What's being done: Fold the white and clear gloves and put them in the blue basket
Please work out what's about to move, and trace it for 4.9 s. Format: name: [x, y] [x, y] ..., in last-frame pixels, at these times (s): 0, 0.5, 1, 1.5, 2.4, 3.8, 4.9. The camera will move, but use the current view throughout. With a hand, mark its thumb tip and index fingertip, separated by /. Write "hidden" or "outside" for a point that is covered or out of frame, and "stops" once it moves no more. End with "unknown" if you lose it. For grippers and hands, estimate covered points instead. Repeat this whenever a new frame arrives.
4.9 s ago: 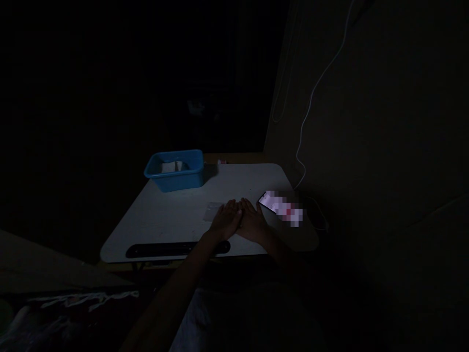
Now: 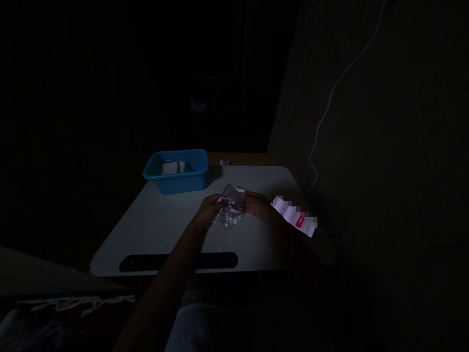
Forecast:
left hand: [231, 201]/[227, 203] [232, 201]/[229, 202] [231, 200]/[230, 203] [229, 200]/[227, 205] [228, 203]/[228, 199] [229, 204]/[224, 191] [228, 215]/[226, 201]
right hand: [241, 195]/[238, 194] [239, 198]/[239, 187] [239, 198]/[239, 199] [236, 202]/[235, 203] [241, 198]/[239, 198] [243, 198]/[244, 186] [251, 197]/[245, 191]

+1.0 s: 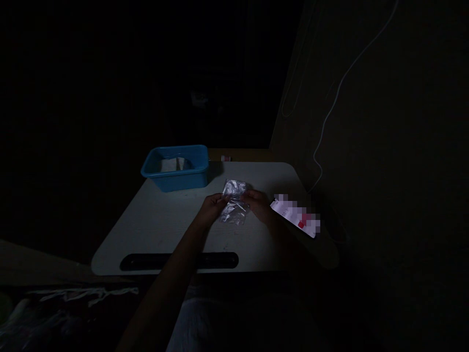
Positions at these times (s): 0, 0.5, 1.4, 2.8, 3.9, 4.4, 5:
left hand: [231, 198]/[230, 201] [229, 198]/[228, 203] [228, 201]/[229, 197] [229, 202]/[224, 188] [229, 213]/[227, 198] stops
right hand: [239, 196]/[239, 197] [237, 200]/[236, 201] [242, 196]/[240, 196] [244, 196]/[245, 184] [252, 195]/[246, 188] [222, 213]/[222, 197] [226, 211]/[231, 198]

